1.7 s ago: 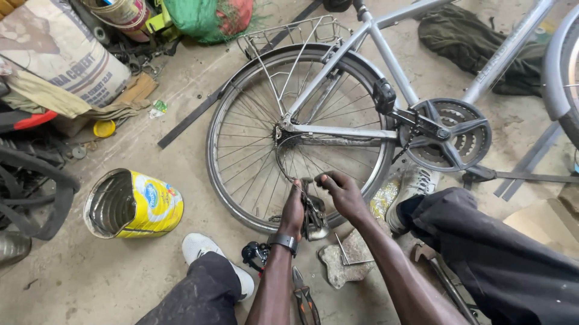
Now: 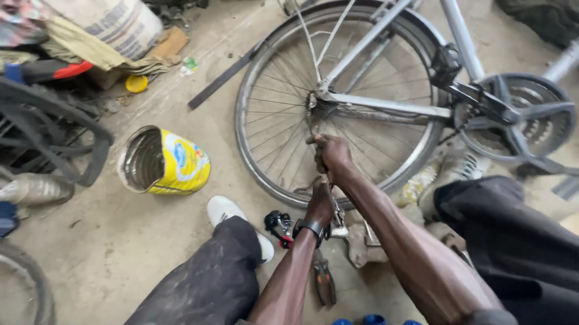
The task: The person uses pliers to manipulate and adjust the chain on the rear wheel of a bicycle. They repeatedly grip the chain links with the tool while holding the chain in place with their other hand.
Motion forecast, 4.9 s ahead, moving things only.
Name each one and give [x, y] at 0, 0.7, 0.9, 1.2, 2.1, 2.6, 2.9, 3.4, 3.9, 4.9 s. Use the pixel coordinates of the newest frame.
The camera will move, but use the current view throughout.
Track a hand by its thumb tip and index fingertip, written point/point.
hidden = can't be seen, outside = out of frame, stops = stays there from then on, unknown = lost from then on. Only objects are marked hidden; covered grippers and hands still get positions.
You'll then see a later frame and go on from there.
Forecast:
orange and black pliers: [322, 275] [322, 275] [322, 275] [322, 275] [322, 275] [322, 275] [322, 275] [318, 271] [321, 261] [362, 254]
worn silver rear derailleur: [336, 217] [333, 180] [329, 180] [326, 177] [334, 180] [334, 180] [331, 173] [322, 177] [321, 180] [330, 194]
left hand: [318, 196]/[321, 190] [309, 143]/[320, 139] [317, 140]/[318, 138] [312, 132]/[314, 140] [332, 141]/[320, 133] [333, 143]/[325, 133] [331, 138]/[321, 133] [313, 144]/[312, 129] [298, 146]/[311, 138] [319, 157]/[325, 156]
right hand: [318, 142]/[312, 149] [337, 177]/[340, 172] [334, 178]/[339, 179] [335, 180]/[341, 182] [348, 173]/[344, 170] [349, 176]/[344, 173] [346, 176]/[345, 173] [320, 281]/[326, 286] [326, 263]/[326, 268] [382, 263]/[368, 259]

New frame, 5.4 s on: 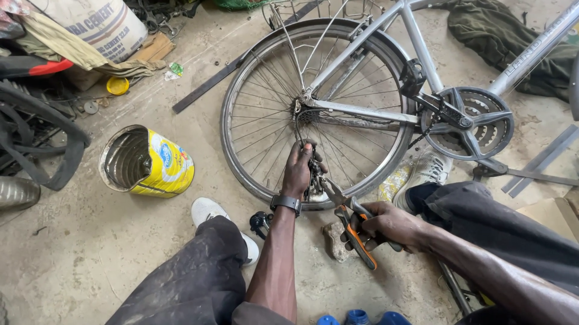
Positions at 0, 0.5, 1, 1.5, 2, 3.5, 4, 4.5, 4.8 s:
orange and black pliers: [349, 215] [349, 208] [356, 207] [350, 222] [335, 235] [353, 171] [348, 175] [345, 159] [324, 157]
worn silver rear derailleur: [316, 179] [321, 182] [322, 182] [322, 189] [319, 171] [330, 176] [325, 183] [320, 180] [314, 181]
bicycle chain: hidden hidden hidden hidden hidden [323, 157] [319, 172] [321, 170] [310, 153]
left hand: [306, 145]/[312, 143] [314, 147]/[319, 146] [314, 146]/[320, 145] [298, 143]/[306, 140] [302, 146]/[304, 138] [305, 132]/[314, 131] [304, 137]/[313, 147] [301, 139]/[309, 149] [301, 140]/[308, 150]
right hand: [367, 230]/[352, 228] [370, 224]/[356, 222] [367, 224]/[359, 220] [354, 235]/[348, 233] [339, 246]/[330, 240] [340, 171]/[340, 179] [338, 175]/[337, 182] [326, 185]/[332, 174] [312, 178]/[318, 176]

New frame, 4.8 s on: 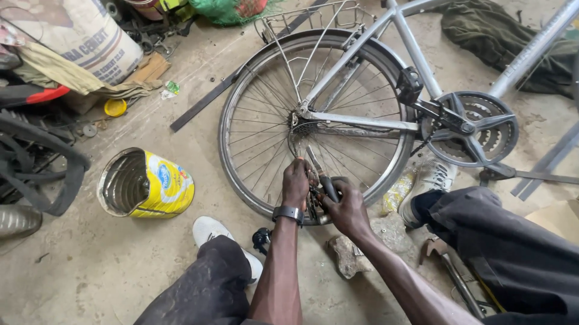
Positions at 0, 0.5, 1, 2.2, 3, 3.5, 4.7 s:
orange and black pliers: [324, 181] [338, 182] [343, 229] [346, 241] [385, 281] [388, 316] [361, 250]
worn silver rear derailleur: [316, 200] [316, 200] [314, 203] [317, 216] [355, 239] [315, 202] [320, 225]
bicycle chain: [310, 172] [313, 176] [314, 176] [320, 178] [314, 171] [314, 171] [327, 198]
left hand: [300, 159]/[308, 170] [293, 155]/[303, 169] [292, 155]/[300, 171] [300, 166]/[305, 184] [333, 184]/[345, 199] [292, 144]/[301, 155] [316, 169]/[313, 191]
right hand: [313, 199]/[319, 196] [337, 206]/[337, 197] [349, 239]/[339, 234] [356, 249]/[340, 248] [382, 289]/[377, 292] outside/[380, 322] [375, 258]/[363, 253]

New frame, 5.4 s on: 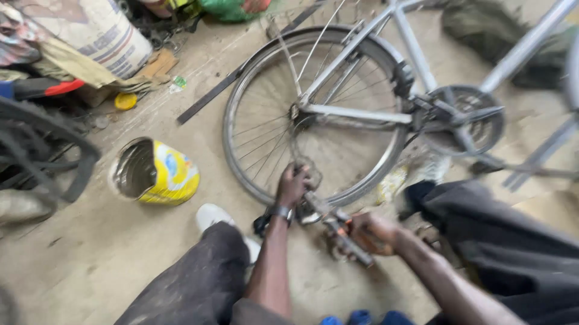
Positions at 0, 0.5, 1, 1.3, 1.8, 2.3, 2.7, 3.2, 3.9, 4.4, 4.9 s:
orange and black pliers: [338, 227] [339, 203] [340, 183] [331, 186] [314, 197] [322, 185] [344, 186] [332, 198] [352, 242] [331, 239] [331, 231]
worn silver rear derailleur: [308, 206] [309, 213] [311, 219] [308, 204] [307, 209] [305, 196] [316, 191] [320, 181] [316, 176] stops

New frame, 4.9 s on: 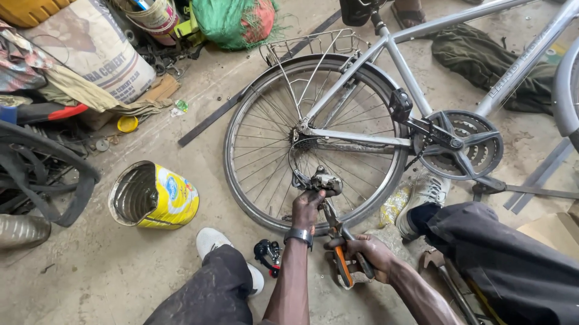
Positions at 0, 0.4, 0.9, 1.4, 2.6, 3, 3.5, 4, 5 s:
orange and black pliers: [341, 240] [341, 236] [345, 235] [348, 234] [382, 287] [403, 268] [414, 276] [430, 296] [438, 297]
worn silver rear derailleur: [324, 182] [323, 182] [324, 184] [325, 185] [360, 237] [375, 219] [365, 228] [339, 224] [391, 230]
silver bicycle: [412, 122] [412, 122] [412, 122] [412, 122] [412, 122] [437, 132] [440, 129] [429, 130] [429, 130]
left hand: [325, 194]/[321, 194] [325, 194]/[319, 194] [324, 196]/[321, 195] [324, 197]/[319, 195] [349, 206]/[343, 209] [345, 183]/[366, 198] [327, 193]/[340, 195] [311, 187]/[323, 187] [348, 184]/[369, 200]
right hand: [351, 254]/[330, 247] [343, 245]/[338, 247] [349, 240]/[345, 243] [351, 242]/[346, 242] [383, 298]/[374, 292] [408, 294]/[401, 290] [412, 291]/[414, 299] [430, 312]/[421, 318] outside/[431, 312]

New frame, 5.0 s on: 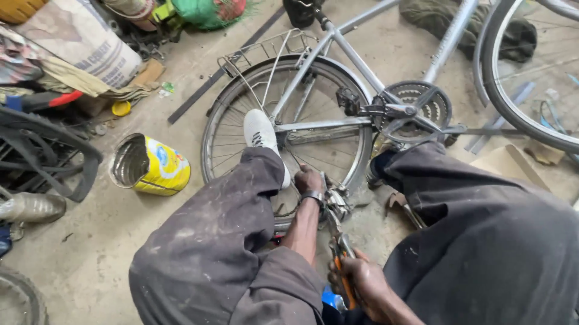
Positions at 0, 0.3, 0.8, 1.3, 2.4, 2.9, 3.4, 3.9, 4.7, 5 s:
orange and black pliers: [340, 246] [343, 247] [348, 251] [351, 251] [350, 254] [355, 261] [369, 238] [423, 160] [321, 113] [325, 105]
worn silver rear derailleur: [336, 199] [342, 201] [344, 201] [345, 198] [349, 202] [347, 200] [337, 183] [315, 180] [308, 152] [310, 144]
left hand: [300, 164]/[318, 176] [307, 165]/[319, 178] [311, 166]/[324, 178] [309, 162]/[324, 176] [309, 167]/[331, 175] [308, 164]/[321, 174] [308, 154]/[317, 156] [285, 160]/[284, 158] [290, 137]/[286, 134] [304, 117]/[297, 113]
right hand: [345, 268]/[335, 256] [351, 270]/[348, 256] [358, 280]/[344, 265] [355, 270]/[344, 264] [353, 272]/[344, 278] [361, 287]/[350, 285] [381, 278]/[354, 261] [435, 216]/[411, 193] [313, 135]/[322, 144] [314, 113]/[320, 121]

